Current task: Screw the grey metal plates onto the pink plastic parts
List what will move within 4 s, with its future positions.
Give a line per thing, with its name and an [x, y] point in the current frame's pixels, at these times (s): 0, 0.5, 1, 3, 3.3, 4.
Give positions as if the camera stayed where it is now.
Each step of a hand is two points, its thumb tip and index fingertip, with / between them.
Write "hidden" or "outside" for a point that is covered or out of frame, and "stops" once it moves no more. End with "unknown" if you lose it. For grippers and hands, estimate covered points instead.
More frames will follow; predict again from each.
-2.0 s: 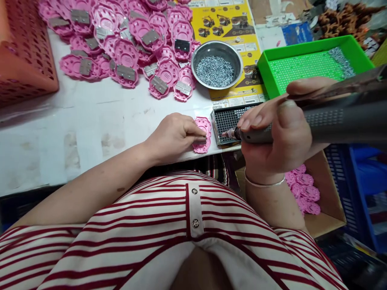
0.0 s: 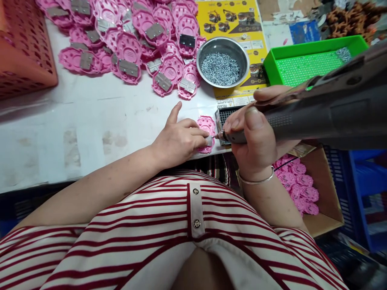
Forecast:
grey electric screwdriver: hidden [299, 103] [295, 88] hidden [296, 128] hidden
pink plastic part with grey metal plate: [206, 135] [206, 134] [207, 133] [207, 131] [208, 131] [204, 127]
left hand: [204, 141]/[208, 143] [200, 138]/[206, 143] [202, 139]/[207, 144] [208, 147]/[207, 137] [209, 149]/[209, 134] [213, 149]/[208, 147]

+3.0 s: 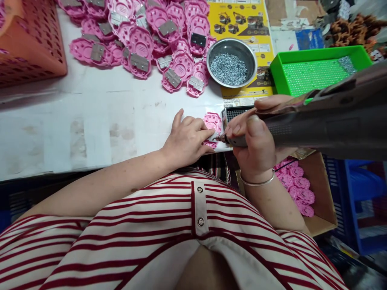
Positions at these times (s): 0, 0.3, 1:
left hand: [212, 145]/[212, 136] [213, 147]/[214, 133] [218, 148]/[214, 145]

